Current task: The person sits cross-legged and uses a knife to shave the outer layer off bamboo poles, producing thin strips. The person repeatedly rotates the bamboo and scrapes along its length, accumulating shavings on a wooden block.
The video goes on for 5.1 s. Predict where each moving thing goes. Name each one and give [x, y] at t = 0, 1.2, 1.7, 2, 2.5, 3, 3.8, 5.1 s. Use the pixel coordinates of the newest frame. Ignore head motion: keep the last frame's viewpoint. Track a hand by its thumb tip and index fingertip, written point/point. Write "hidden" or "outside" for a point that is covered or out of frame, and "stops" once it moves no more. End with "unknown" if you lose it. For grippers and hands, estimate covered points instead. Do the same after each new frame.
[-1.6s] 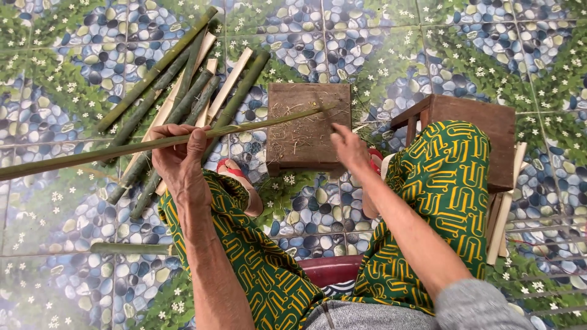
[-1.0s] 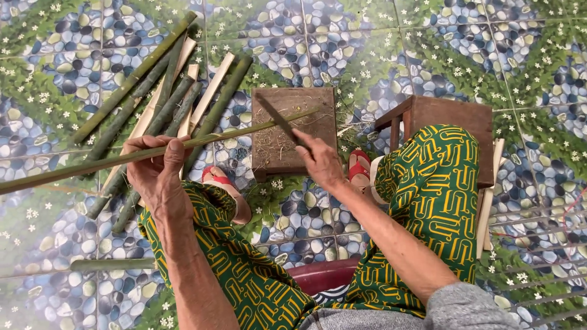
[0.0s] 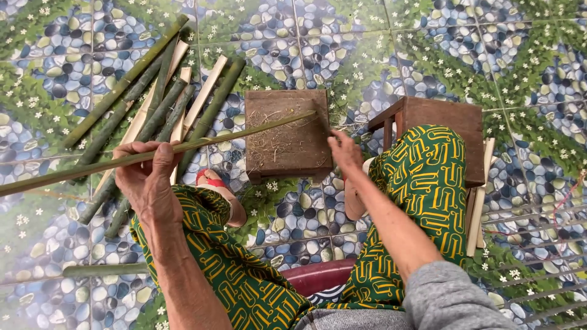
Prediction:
long split green bamboo slat: [133, 159] [161, 124] [175, 121] [184, 118] [185, 120] [187, 122] [154, 119] [161, 135]
long knife with wooden handle: [323, 122] [307, 106] [304, 101] [303, 103] [328, 99] [334, 98] [322, 101] [279, 73]
left hand: [164, 139]/[147, 149] [186, 103]/[167, 107] [197, 106]/[182, 105] [204, 104]/[190, 102] [209, 105]/[195, 105] [205, 108]/[191, 107] [124, 109]/[120, 110] [218, 99]/[217, 100]
right hand: [327, 139]/[327, 132] [321, 133]/[318, 125] [324, 129]/[327, 118] [318, 128]/[324, 124] [339, 122]/[341, 122] [347, 123]/[348, 124] [324, 125]/[331, 124] [290, 117]/[292, 94]

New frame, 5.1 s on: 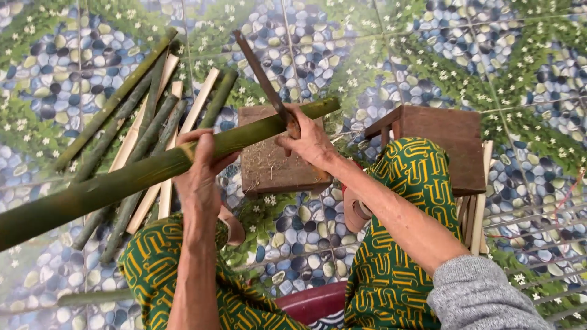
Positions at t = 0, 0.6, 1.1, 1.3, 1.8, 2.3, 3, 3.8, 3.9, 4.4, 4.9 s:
long split green bamboo slat: [151, 171] [163, 184] [173, 186] [176, 190] [183, 189] [186, 190] [182, 192] [163, 192] [167, 192] [148, 201] [150, 206]
long knife with wooden handle: [272, 94] [289, 125] [286, 125] [306, 115] [307, 114] [305, 111] [306, 114] [289, 105] [270, 114] [302, 89] [254, 116]
left hand: [210, 132]/[209, 131] [214, 140]/[216, 140] [223, 139]/[224, 138] [227, 140]/[227, 140] [229, 143]/[229, 141] [229, 143]/[227, 142] [228, 144]/[227, 143] [209, 139]/[205, 138] [207, 141]/[204, 141] [186, 151]/[185, 152] [197, 149]/[197, 147]
right hand: [286, 138]/[286, 115] [306, 157]/[309, 152] [305, 151]/[308, 149] [317, 147]/[321, 140] [319, 137]/[326, 138] [317, 140]/[322, 137] [317, 144]/[321, 140] [314, 136]/[314, 133] [302, 147]/[306, 142] [302, 115]/[308, 121] [291, 141]/[296, 139]

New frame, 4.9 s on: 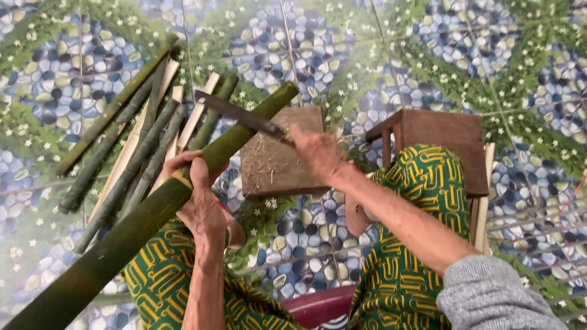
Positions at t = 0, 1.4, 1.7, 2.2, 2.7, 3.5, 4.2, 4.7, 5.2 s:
long split green bamboo slat: [150, 215] [149, 213] [145, 209] [135, 219] [128, 199] [76, 234] [81, 230] [102, 206] [174, 158]
long knife with wooden handle: [255, 122] [306, 87] [263, 115] [267, 116] [352, 47] [349, 47] [335, 50] [339, 64] [349, 68]
left hand: [196, 157]/[197, 155] [191, 164]/[188, 163] [178, 166]/[177, 165] [172, 172]/[169, 173] [155, 163]/[153, 161] [181, 150]/[180, 146] [182, 148]/[180, 147] [172, 148]/[170, 144] [162, 156]/[158, 154]
right hand: [291, 147]/[296, 145] [329, 127]/[334, 123] [298, 144]/[303, 141] [301, 151]/[302, 146] [322, 98]/[320, 97] [325, 96]/[328, 94] [316, 103]/[315, 102] [319, 112]/[317, 106] [328, 87]/[334, 102]

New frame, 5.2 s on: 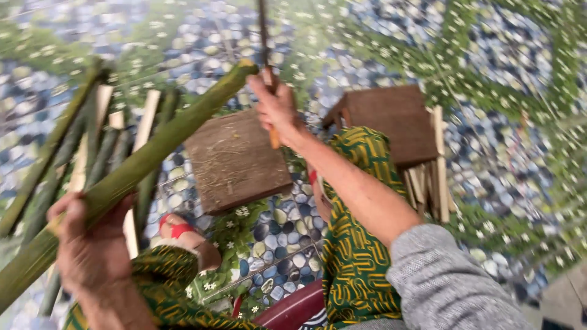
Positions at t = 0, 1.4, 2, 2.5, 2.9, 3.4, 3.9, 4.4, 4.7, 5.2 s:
long split green bamboo slat: [96, 202] [34, 273] [22, 289] [16, 295] [22, 299] [21, 307] [22, 303] [15, 308] [11, 304] [16, 308]
long knife with wooden handle: [265, 55] [201, 86] [198, 79] [194, 89] [166, 129] [213, 74] [167, 126] [202, 65] [195, 77] [200, 86]
left hand: [78, 205]/[75, 203] [48, 223]/[58, 220] [33, 234]/[42, 233] [37, 236]/[46, 233] [40, 236]/[53, 231] [35, 244]/[43, 238] [41, 237]/[50, 233] [31, 246]/[40, 240] [32, 236]/[42, 233] [39, 239]/[43, 239]
right hand: [249, 81]/[261, 95] [228, 112]/[238, 115] [225, 116]/[241, 113] [222, 128]/[237, 123] [207, 150]/[222, 140] [235, 105]/[252, 110] [205, 151]/[223, 144] [224, 100]/[247, 107] [220, 115]/[245, 112] [225, 117]/[247, 113]

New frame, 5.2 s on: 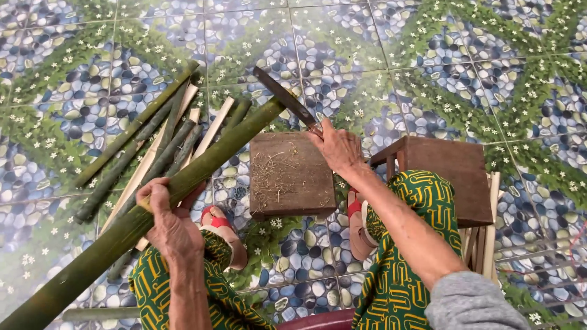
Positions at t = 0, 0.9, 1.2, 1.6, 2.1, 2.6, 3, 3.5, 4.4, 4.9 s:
long split green bamboo slat: [129, 228] [128, 227] [126, 225] [131, 223] [142, 220] [138, 223] [132, 228] [131, 229] [153, 211] [163, 220]
long knife with wooden handle: [295, 106] [290, 111] [320, 81] [299, 90] [238, 160] [245, 145] [273, 116] [331, 86] [246, 165] [280, 157]
left hand: [162, 183]/[160, 185] [154, 188]/[159, 190] [151, 187]/[155, 189] [155, 189]/[159, 189] [171, 183]/[174, 180] [170, 182]/[173, 179] [165, 183]/[169, 180] [157, 190]/[162, 186] [220, 172]/[210, 165] [230, 177]/[218, 169]
right hand: [306, 136]/[324, 137] [302, 143]/[316, 145] [325, 114]/[328, 130] [312, 122]/[324, 129] [265, 186]/[279, 178] [269, 172]/[283, 171] [289, 148]/[306, 153] [332, 113]/[345, 126] [275, 192]/[288, 195] [293, 174]/[300, 186]

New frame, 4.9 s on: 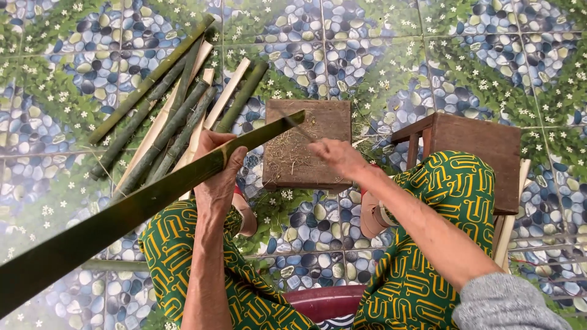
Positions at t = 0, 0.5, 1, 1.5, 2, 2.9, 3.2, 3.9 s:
long split green bamboo slat: [174, 185] [180, 190] [183, 190] [174, 184] [172, 186] [178, 188] [178, 187] [187, 191]
long knife with wooden handle: [298, 127] [304, 131] [319, 125] [283, 124] [255, 132] [309, 131] [308, 130] [310, 126]
left hand: [245, 145]/[233, 136] [254, 151]/[245, 140] [255, 152]/[246, 141] [251, 147]/[240, 138] [251, 147]/[241, 141] [253, 150]/[242, 142] [252, 149]/[242, 143] [258, 158]/[252, 150]
right hand: [311, 147]/[316, 161] [313, 143]/[321, 161] [324, 139]/[335, 156] [298, 145]/[306, 163] [283, 166]/[289, 173] [315, 148]/[321, 161] [314, 144]/[322, 159] [322, 154]/[333, 158]

